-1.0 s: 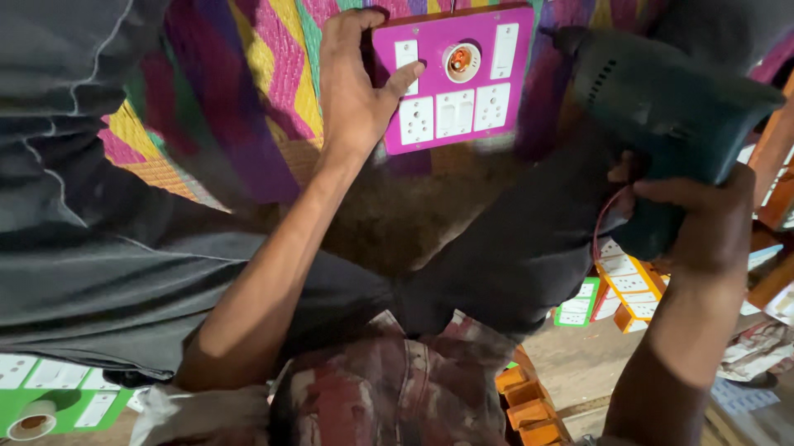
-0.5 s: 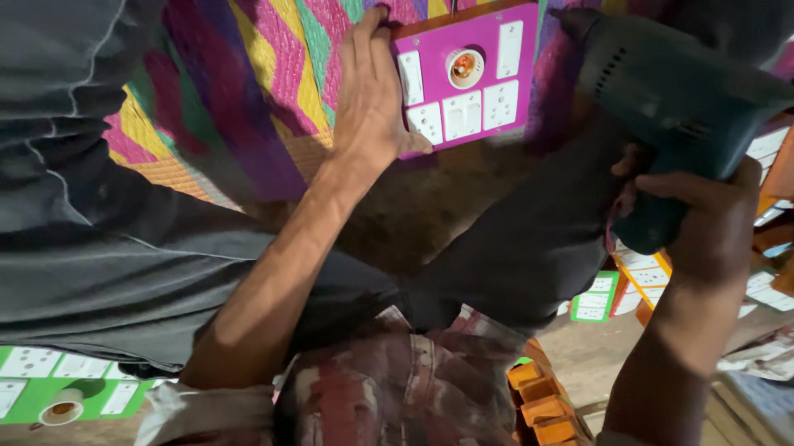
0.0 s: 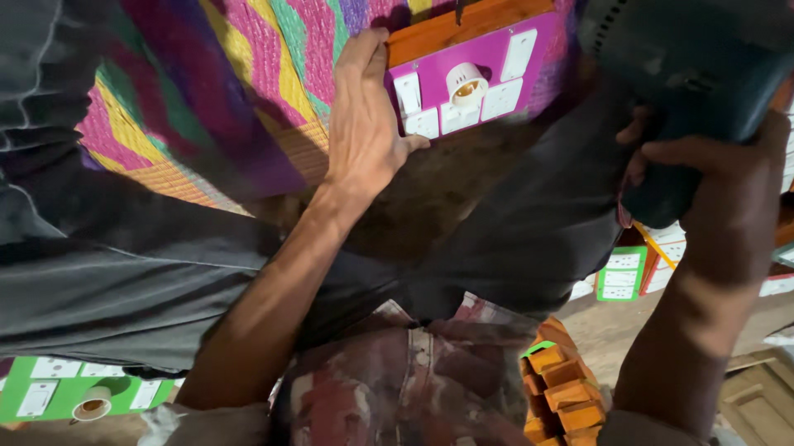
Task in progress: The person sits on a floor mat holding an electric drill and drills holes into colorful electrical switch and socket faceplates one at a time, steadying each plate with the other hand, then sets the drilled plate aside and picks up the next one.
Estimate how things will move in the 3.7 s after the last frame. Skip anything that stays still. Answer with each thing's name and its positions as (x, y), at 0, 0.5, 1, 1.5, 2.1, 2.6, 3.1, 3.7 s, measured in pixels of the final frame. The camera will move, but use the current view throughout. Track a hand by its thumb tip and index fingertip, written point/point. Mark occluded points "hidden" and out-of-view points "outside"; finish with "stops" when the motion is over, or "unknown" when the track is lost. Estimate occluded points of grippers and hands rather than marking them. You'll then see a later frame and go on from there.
purple switchboard box with bulb holder: (469, 71) (475, 72) (454, 64) (451, 61) (452, 58) stops
dark green electric drill: (685, 72) (687, 74) (692, 74) (699, 58) (677, 69) (708, 81) (576, 75) (555, 67)
left hand: (431, 144)/(384, 42) (432, 144)/(396, 56) (431, 135)/(371, 18) (430, 132)/(367, 20) (431, 130)/(368, 16) (415, 154)/(352, 16) (391, 130)/(342, 31) (381, 115)/(346, 29)
right hand: (663, 138)/(665, 102) (669, 141)/(687, 101) (660, 142)/(678, 96) (669, 129)/(732, 107) (626, 137)/(662, 107) (679, 210)/(686, 128) (597, 198)/(580, 129) (580, 186)/(560, 129)

